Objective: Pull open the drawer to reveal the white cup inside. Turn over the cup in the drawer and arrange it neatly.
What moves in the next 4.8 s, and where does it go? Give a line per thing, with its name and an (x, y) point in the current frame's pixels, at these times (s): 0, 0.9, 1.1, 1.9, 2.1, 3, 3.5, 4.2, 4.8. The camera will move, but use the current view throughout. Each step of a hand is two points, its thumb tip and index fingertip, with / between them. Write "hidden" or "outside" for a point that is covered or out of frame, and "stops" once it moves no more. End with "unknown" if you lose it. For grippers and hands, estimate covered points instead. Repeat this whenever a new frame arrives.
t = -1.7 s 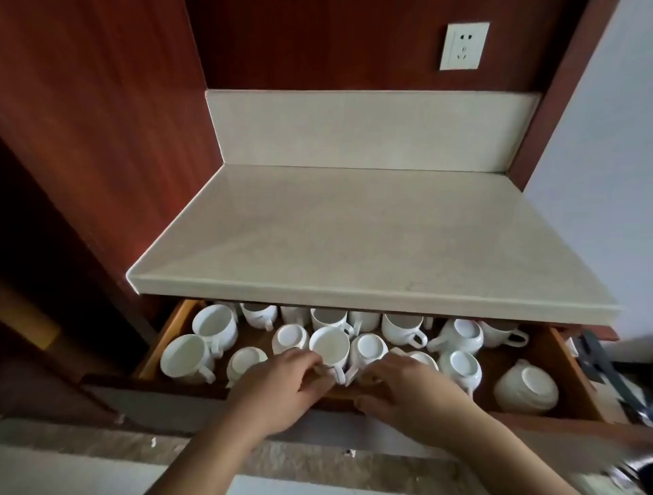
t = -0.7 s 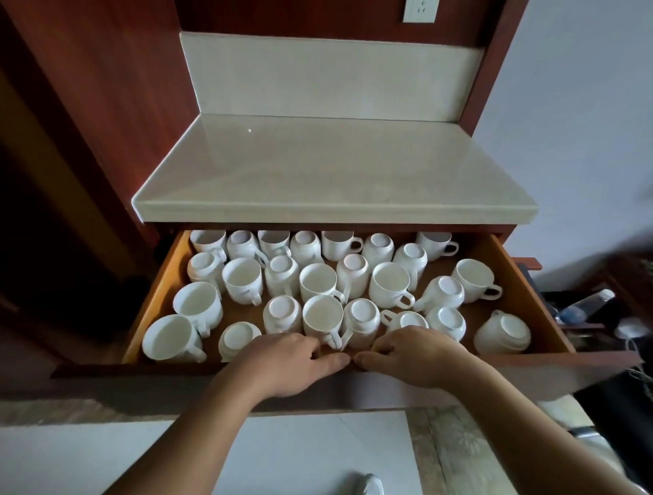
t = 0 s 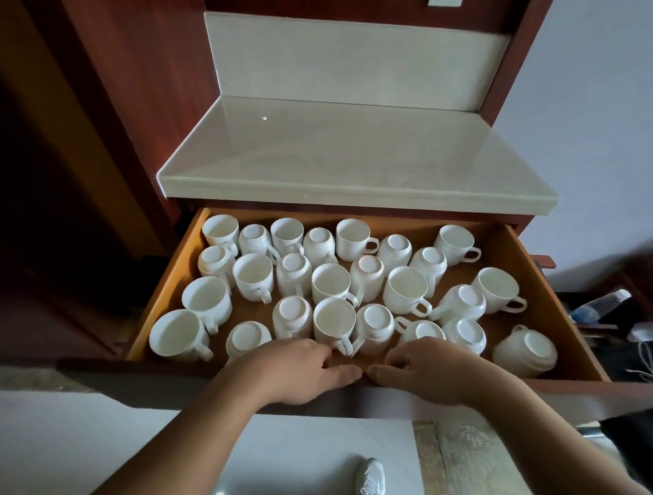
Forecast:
white cup: (255, 241) (255, 241) (257, 238) (252, 222) (246, 218) (260, 217) (251, 223) (250, 225) (249, 229)
white cup: (288, 235) (288, 235) (288, 235) (281, 227) (275, 220) hidden hidden hidden (289, 230)
left hand: (361, 368)/(322, 374) (241, 231)/(242, 221) (251, 235)/(250, 219) (258, 233)/(250, 209) (248, 224)/(240, 197) (222, 226)/(228, 225) (225, 231)/(230, 234) stops
right hand: (370, 369)/(391, 383) (284, 236)/(283, 227) (279, 235)/(277, 228) (279, 229)/(282, 231) (276, 211)/(279, 224) (255, 207)/(270, 214) (238, 219)/(276, 213) (238, 226)/(274, 217) (232, 233)/(271, 215)

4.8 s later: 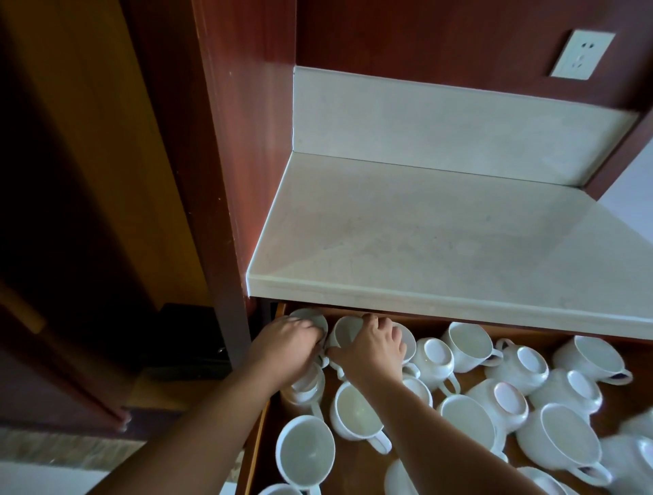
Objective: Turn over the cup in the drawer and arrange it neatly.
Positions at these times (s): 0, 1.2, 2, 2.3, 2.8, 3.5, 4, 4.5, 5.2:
white cup: (400, 344) (388, 346) (390, 339) (388, 337) (390, 337) stops
white cup: (434, 362) (434, 362) (434, 362) (434, 362) (434, 362) (434, 362) (443, 369) (446, 363) (478, 362)
white cup: (469, 346) (469, 346) (469, 346) (469, 346) (469, 346) (469, 346) (469, 346) (470, 347) (497, 355)
left hand: (314, 341)/(318, 345) (349, 354)/(344, 316) (362, 353)/(345, 310) (359, 355)/(339, 302) (339, 343)/(327, 331) (429, 364)/(425, 341) (444, 371)/(444, 337) (438, 368)/(444, 347) (478, 373)/(469, 332)
right hand: (326, 344)/(369, 316) (361, 356)/(370, 310) (386, 350)/(402, 320) (384, 344)/(403, 312) (390, 351)/(408, 310) (470, 350)/(473, 326) (506, 362)/(496, 345) (520, 375)/(513, 358) (529, 358)/(525, 354)

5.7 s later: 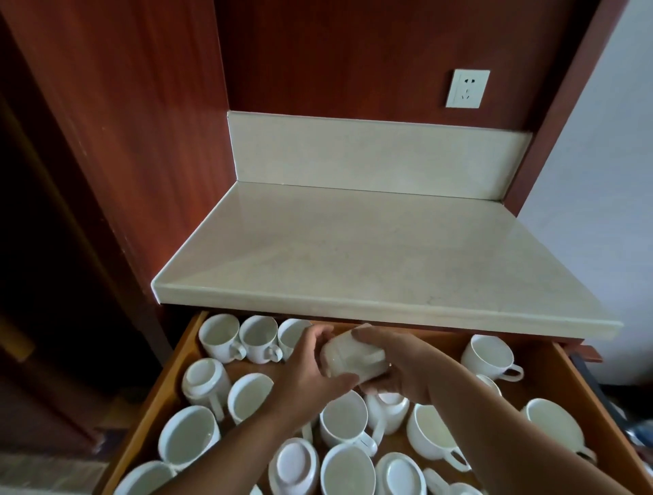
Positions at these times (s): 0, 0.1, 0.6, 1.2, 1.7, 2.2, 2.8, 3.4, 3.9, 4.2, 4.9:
white cup: (354, 355) (358, 362) (343, 359) (344, 351) (350, 349) (349, 353) (345, 345) (343, 343) (341, 344) stops
left hand: (359, 377)/(337, 329) (359, 383)/(348, 336) (355, 368)/(346, 335) (359, 370)/(342, 331) (357, 372)/(342, 336) (353, 368)/(339, 328) (360, 369)/(336, 326) (330, 360)/(332, 362) (301, 346)/(314, 332) (313, 350)/(324, 330) (318, 360)/(320, 362)
right hand: (353, 337)/(353, 346) (351, 352)/(355, 348) (370, 328)/(378, 349) (398, 355)/(402, 346) (384, 365)/(397, 335) (382, 363)/(395, 338) (376, 361)/(395, 341) (371, 357)/(393, 334) (369, 358)/(397, 331) (368, 357)/(395, 332) (364, 357)/(389, 331)

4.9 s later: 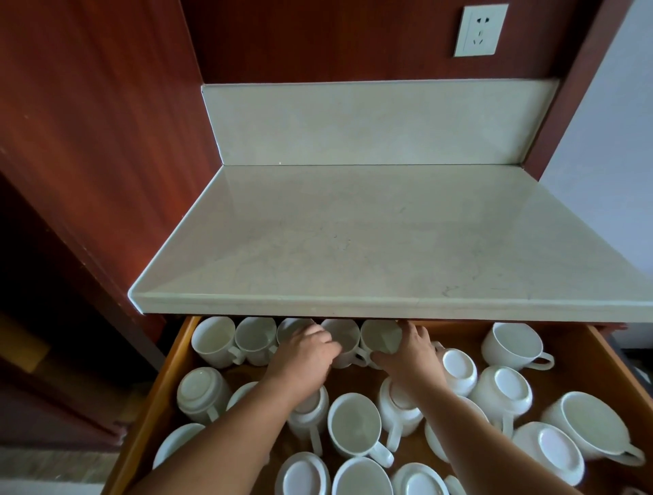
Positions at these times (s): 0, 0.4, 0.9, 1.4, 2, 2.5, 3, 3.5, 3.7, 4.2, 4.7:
white cup: (456, 369) (456, 369) (456, 369) (458, 368) (482, 356) (473, 352) (450, 349) (422, 340) (425, 341) stops
white cup: (501, 393) (501, 393) (501, 393) (501, 393) (501, 393) (501, 393) (501, 393) (501, 393) (501, 393) (505, 395) (512, 375)
left hand: (323, 361)/(325, 364) (300, 353)/(311, 334) (367, 354)/(371, 342) (487, 379)/(464, 347) (493, 345)/(468, 334) (449, 327)/(471, 359) (399, 355)/(400, 347) (392, 349)/(392, 345) (404, 352)/(400, 339) (417, 359)/(423, 363) (502, 414)/(499, 344)
right hand: (373, 356)/(400, 324) (397, 350)/(407, 331) (480, 350)/(482, 345) (507, 395)/(495, 372) (510, 376)/(491, 347) (497, 378)/(476, 347) (441, 372)/(465, 336) (412, 363)/(440, 326) (416, 366)/(438, 323) (509, 406)/(503, 359) (522, 374)/(524, 344)

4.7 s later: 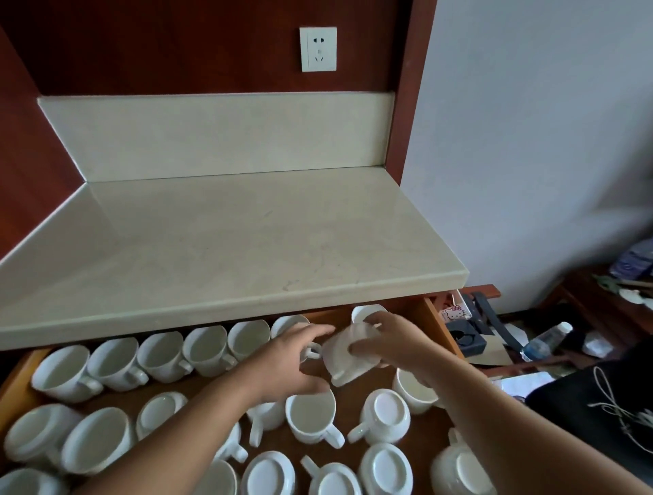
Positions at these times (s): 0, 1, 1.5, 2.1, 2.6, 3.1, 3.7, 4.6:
white cup: (291, 334) (291, 334) (291, 334) (291, 334) (293, 334) (293, 333) (296, 334) (268, 343)
white cup: (350, 352) (349, 348) (346, 338) (341, 331) (333, 331) stops
white cup: (369, 316) (373, 324) (377, 322) (377, 324) (371, 324) (371, 324) (371, 325) (322, 337)
left hand: (330, 388)/(334, 326) (356, 362)/(361, 319) (356, 351)/(357, 313) (352, 349)/(337, 303) (294, 350)/(310, 319) (325, 341)/(318, 339) (308, 341)/(304, 328) (16, 451)/(26, 434)
right hand: (350, 349)/(361, 323) (375, 334)/(392, 315) (375, 337)/(388, 316) (373, 340)/(389, 317) (368, 336)/(381, 313) (368, 335)/(381, 312) (376, 334)/(384, 323) (38, 479)/(82, 409)

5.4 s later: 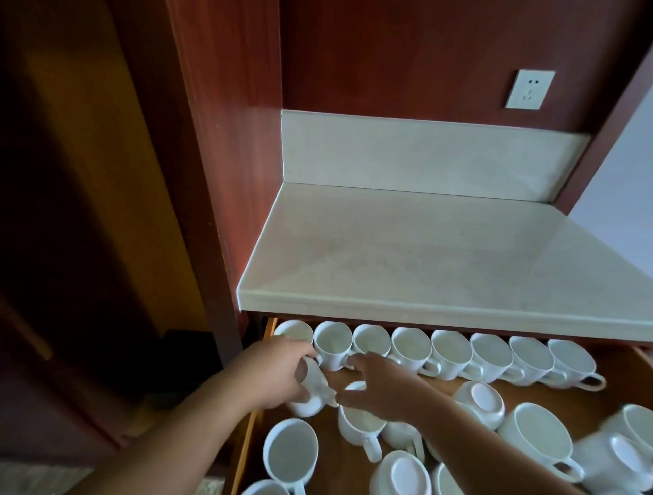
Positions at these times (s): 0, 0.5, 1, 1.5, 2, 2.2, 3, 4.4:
white cup: (309, 387) (322, 344) (302, 346) (304, 371) (302, 387) (301, 392) (301, 390) (301, 381)
white cup: (361, 413) (361, 413) (361, 413) (358, 414) (356, 402) (353, 402) (343, 393) (345, 379)
left hand: (306, 395)/(319, 357) (320, 317)/(304, 304) (323, 382)/(304, 315) (317, 402)/(306, 356) (285, 415)/(320, 357) (283, 408)/(323, 360) (304, 402)/(298, 397) (407, 411)/(422, 382)
right hand: (335, 400)/(344, 372) (320, 327)/(321, 328) (314, 323)/(311, 348) (341, 444)/(350, 383) (351, 419)/(351, 360) (349, 421)/(347, 366) (339, 407)/(351, 362) (450, 416)/(440, 386)

